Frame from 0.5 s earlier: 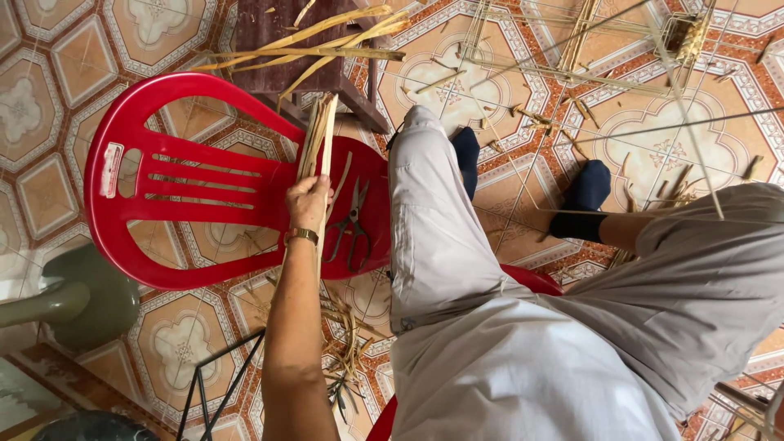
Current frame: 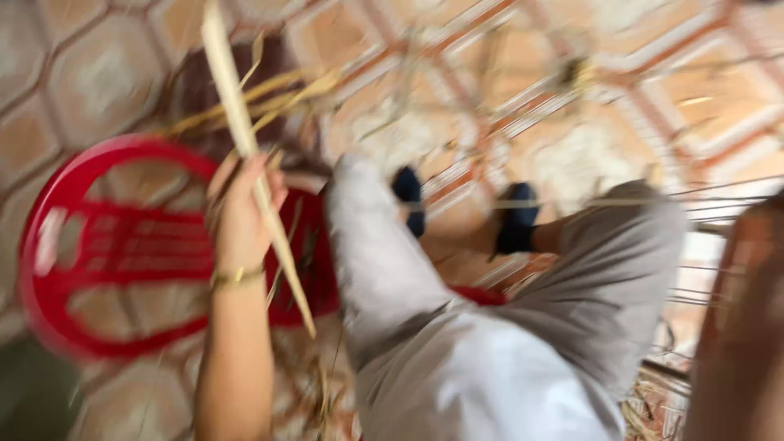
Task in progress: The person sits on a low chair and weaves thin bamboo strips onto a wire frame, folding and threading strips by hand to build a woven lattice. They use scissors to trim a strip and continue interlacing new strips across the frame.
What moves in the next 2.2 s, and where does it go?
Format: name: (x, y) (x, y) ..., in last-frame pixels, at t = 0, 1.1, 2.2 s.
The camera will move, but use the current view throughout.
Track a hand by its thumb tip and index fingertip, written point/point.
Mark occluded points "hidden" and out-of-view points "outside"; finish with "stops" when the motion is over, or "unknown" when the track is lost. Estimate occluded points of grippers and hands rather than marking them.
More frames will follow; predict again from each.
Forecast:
pale flat bamboo strip: (254, 165) (389, 162) (409, 214)
large rectangular wire frame with a small woven section: hidden (484, 169) (505, 228)
left hand: (259, 157)/(266, 154) (390, 169)/(380, 167) (410, 220)/(403, 219)

